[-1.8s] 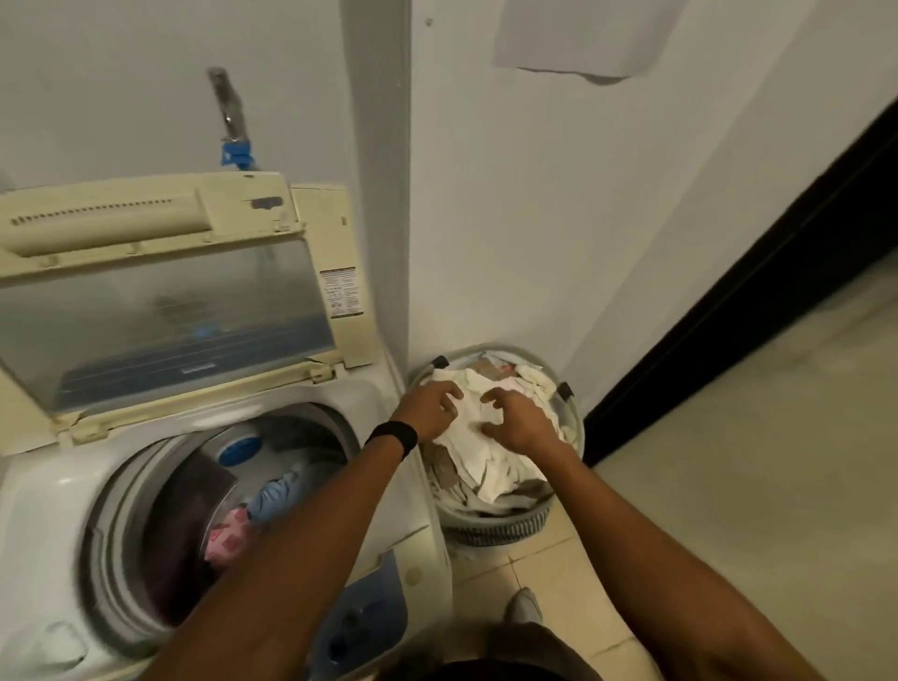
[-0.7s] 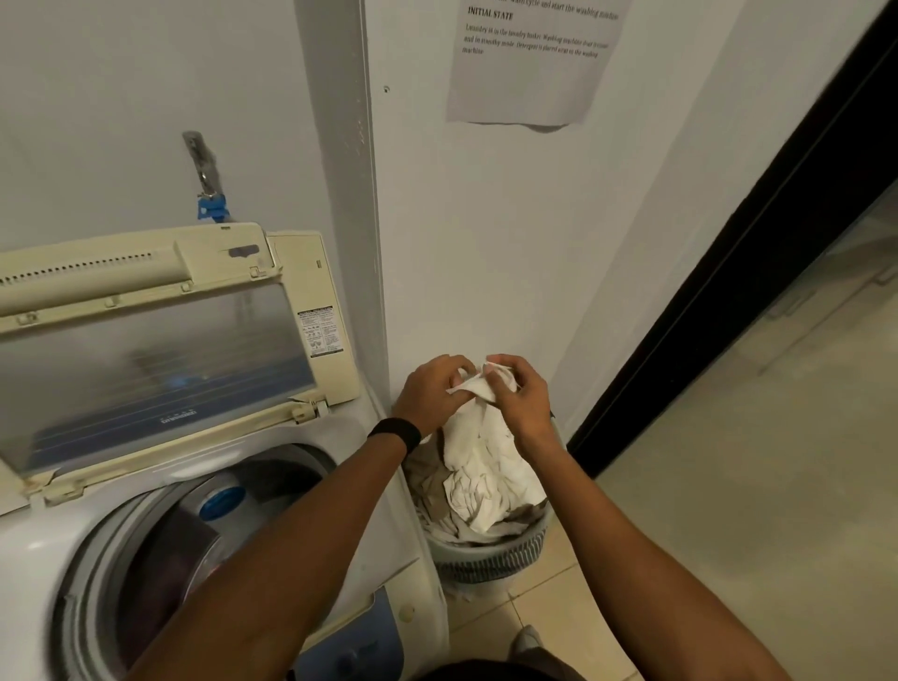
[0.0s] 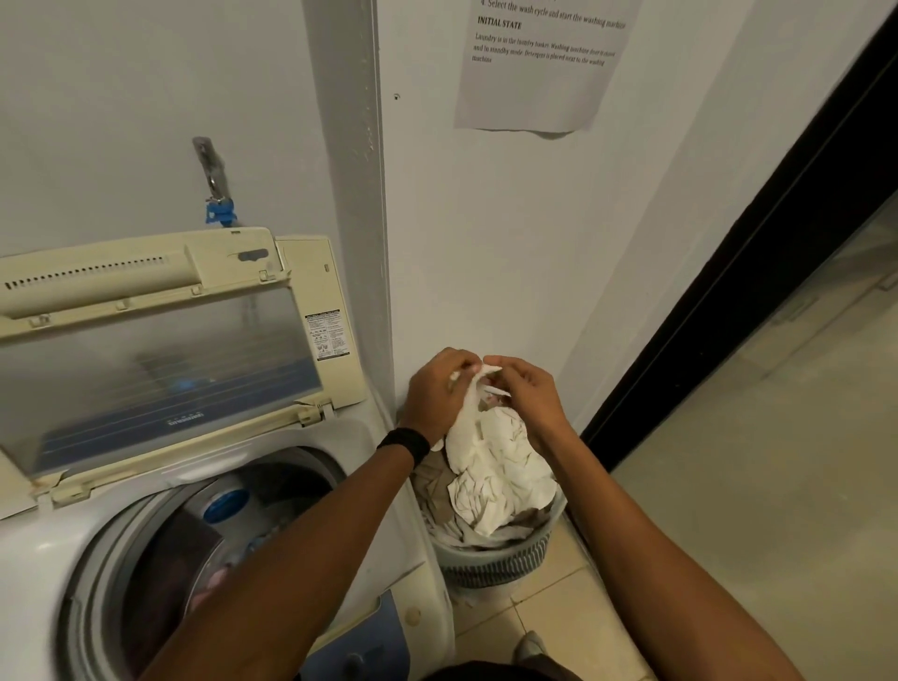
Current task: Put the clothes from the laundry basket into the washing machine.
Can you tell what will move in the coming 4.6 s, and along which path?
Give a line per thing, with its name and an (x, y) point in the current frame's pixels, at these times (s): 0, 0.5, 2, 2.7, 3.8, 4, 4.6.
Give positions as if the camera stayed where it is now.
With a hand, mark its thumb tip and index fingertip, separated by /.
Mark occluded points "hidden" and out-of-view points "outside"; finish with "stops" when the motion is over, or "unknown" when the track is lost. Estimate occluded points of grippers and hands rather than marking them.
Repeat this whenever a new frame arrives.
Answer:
white towel: (466, 417) (481, 376) (479, 382) (489, 357) (472, 332) (481, 309) (296, 388)
left hand: (476, 368)/(478, 365) (484, 309)/(477, 329) (492, 310)/(475, 319) (486, 247)/(475, 278) (449, 247)/(437, 270) (438, 270)/(428, 275) (252, 370)/(266, 385)
right hand: (500, 371)/(484, 365) (489, 315)/(493, 333) (480, 341)/(473, 329) (515, 306)/(517, 260) (465, 398)/(470, 377) (513, 311)/(534, 286) (321, 364)/(315, 350)

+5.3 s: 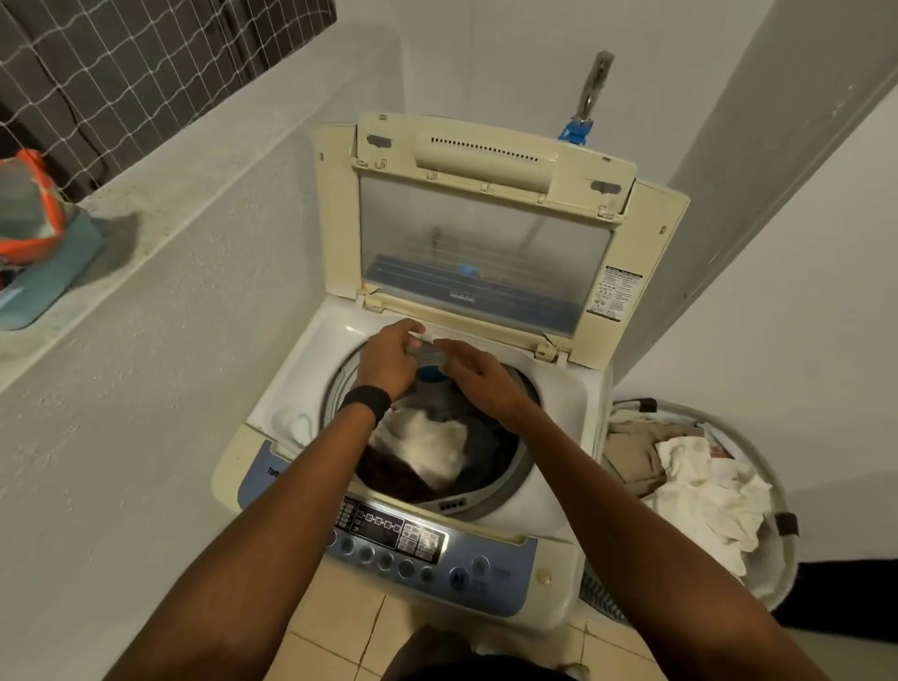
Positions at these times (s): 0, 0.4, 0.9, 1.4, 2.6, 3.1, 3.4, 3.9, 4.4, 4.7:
white shirt: (711, 500) (711, 500) (711, 500) (711, 500) (787, 532) (802, 518) (788, 524) (813, 515) (806, 482) (831, 499)
left hand: (405, 356)/(421, 333) (526, 348)/(535, 342) (677, 462)/(687, 458) (711, 495)/(706, 493) (751, 443)/(729, 437) (732, 373)/(717, 384) (783, 380)/(763, 382) (830, 405)/(815, 407) (788, 335)/(749, 361) (871, 417)/(866, 414)
right hand: (445, 363)/(435, 344) (557, 367)/(547, 356) (737, 469)/(726, 458) (697, 538)/(727, 518) (765, 475)/(826, 456) (810, 451)/(812, 448) (768, 414)/(776, 412) (837, 419)/(816, 423) (859, 459)/(863, 485) (857, 411)/(855, 403)

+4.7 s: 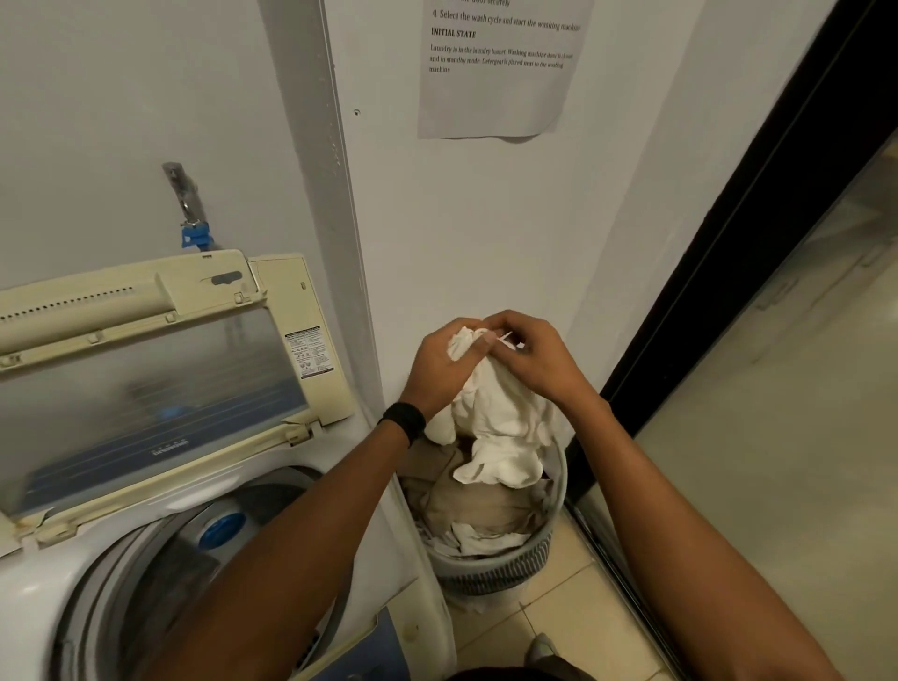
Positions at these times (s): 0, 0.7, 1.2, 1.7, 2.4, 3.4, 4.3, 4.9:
white shirt: (495, 407) (469, 403) (482, 375) (482, 370) (485, 361) (217, 602) stops
left hand: (488, 336)/(489, 335) (445, 312)/(440, 335) (475, 273)/(470, 284) (443, 267)/(437, 251) (472, 310)/(460, 302) (155, 578)/(91, 534) (389, 451)/(384, 424) (457, 484)/(456, 482)
right hand: (481, 338)/(478, 333) (486, 366)/(484, 360) (512, 290)/(496, 272) (491, 379)/(509, 342) (504, 361)/(494, 357) (124, 521)/(163, 497) (419, 424)/(415, 427) (530, 460)/(524, 455)

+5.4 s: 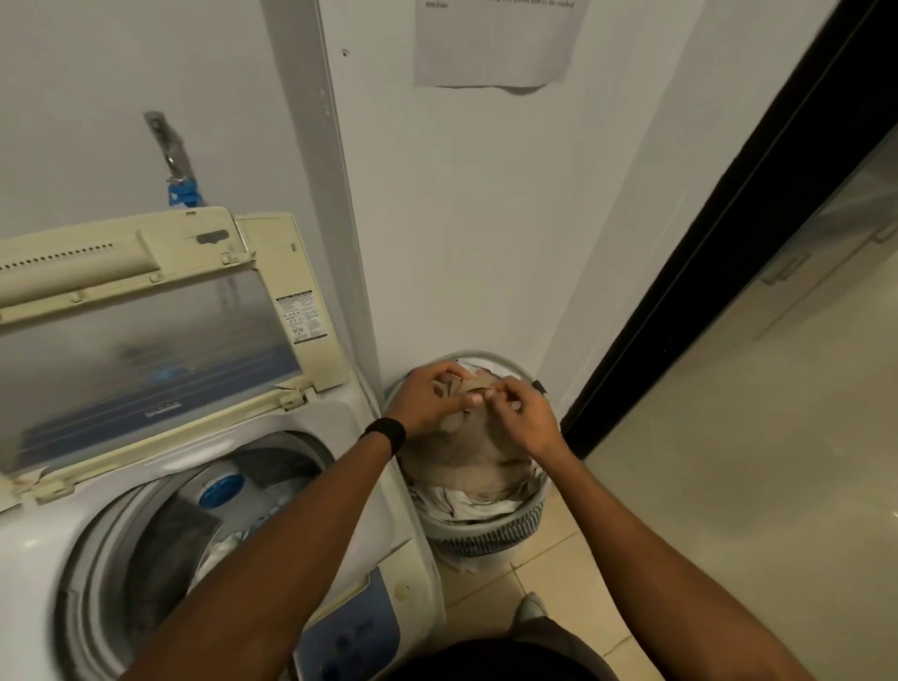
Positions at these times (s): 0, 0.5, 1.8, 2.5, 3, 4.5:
tan garment: (470, 444) (456, 420) (462, 416) (456, 410) (452, 402) (464, 369)
left hand: (479, 400)/(469, 382) (421, 321)/(418, 341) (434, 300)/(431, 324) (453, 309)/(449, 332) (421, 297)/(409, 325) (436, 236)/(426, 243)
right hand: (490, 390)/(489, 397) (475, 334)/(471, 342) (460, 334)/(457, 352) (462, 329)/(471, 352) (478, 334)/(479, 349) (477, 356)/(489, 321)

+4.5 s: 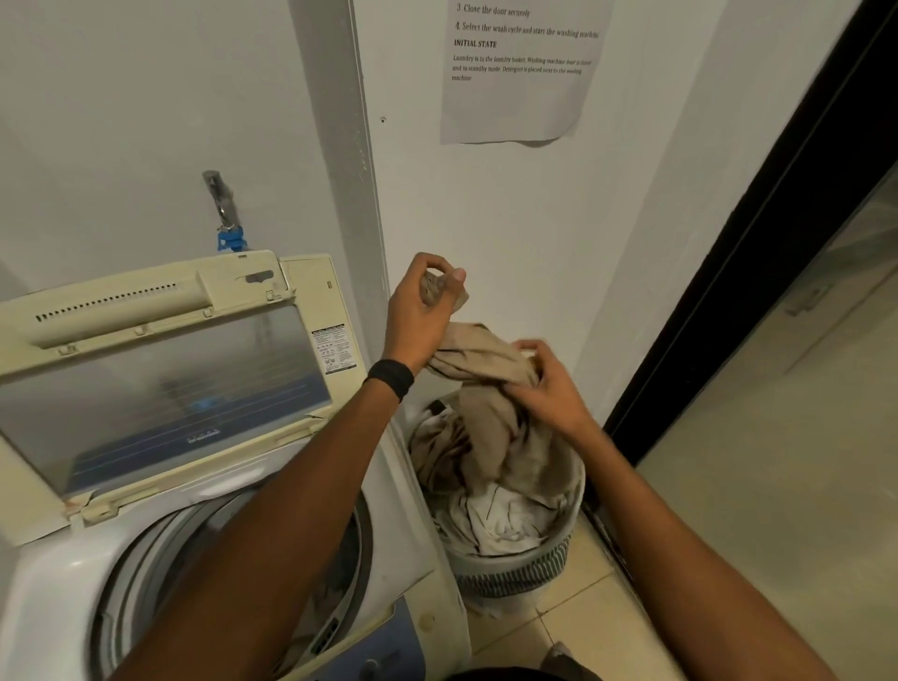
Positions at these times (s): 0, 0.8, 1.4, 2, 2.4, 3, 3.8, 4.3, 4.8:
tan garment: (488, 396) (489, 384) (342, 391) (256, 598) (256, 598) (256, 598) (256, 598) (256, 598) hidden
tan garment with dark print: (438, 452) (438, 452) (438, 452) (438, 452) (438, 452) (438, 452) (479, 386) (467, 409) (490, 418)
left hand: (462, 272)/(452, 279) (448, 301)/(432, 320) (299, 366)/(304, 367) (174, 561)/(177, 571) (268, 489)/(272, 491) (472, 443)/(465, 421) (479, 424)/(475, 432) (469, 390)/(459, 369) (458, 367)/(458, 361)
right hand: (500, 384)/(511, 351) (518, 360)/(510, 361) (346, 364)/(350, 345) (198, 558)/(213, 563) (283, 483)/(288, 479) (506, 425)/(513, 435) (501, 414)/(510, 384) (499, 380)/(479, 373) (486, 406)/(493, 398)

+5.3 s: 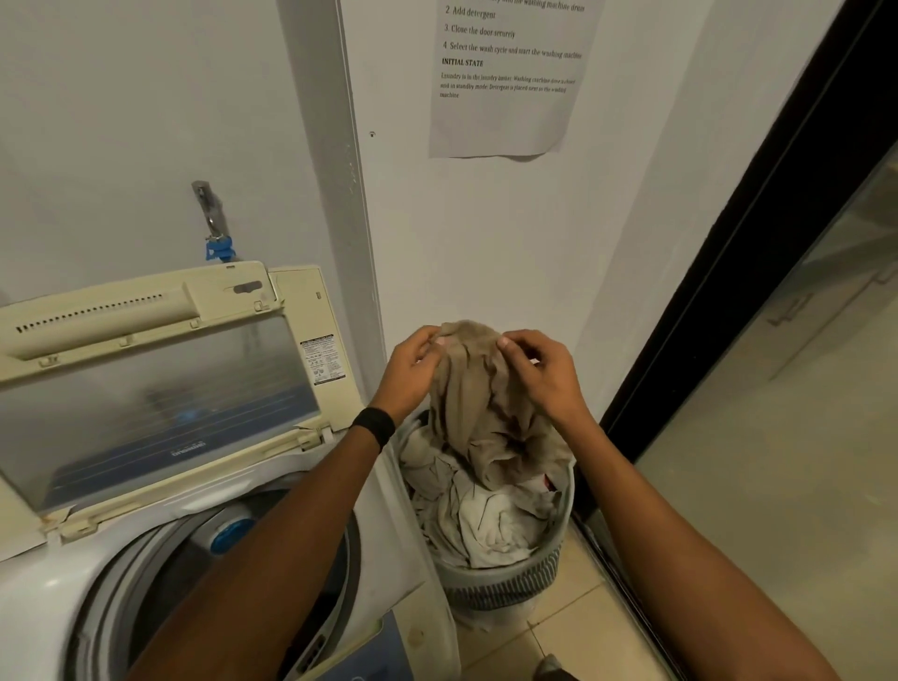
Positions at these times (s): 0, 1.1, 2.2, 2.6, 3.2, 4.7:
tan garment with dark print: (487, 404) (502, 427) (490, 428) (488, 431) (484, 419) (463, 386)
left hand: (440, 339)/(452, 336) (483, 344)/(491, 366) (435, 315)/(436, 346) (443, 316)/(438, 348) (438, 317)/(432, 349) (461, 264)/(466, 292)
right hand: (503, 341)/(497, 344) (480, 345)/(486, 342) (499, 365)/(503, 387) (473, 376)/(501, 399) (467, 376)/(459, 367) (452, 437)/(457, 391)

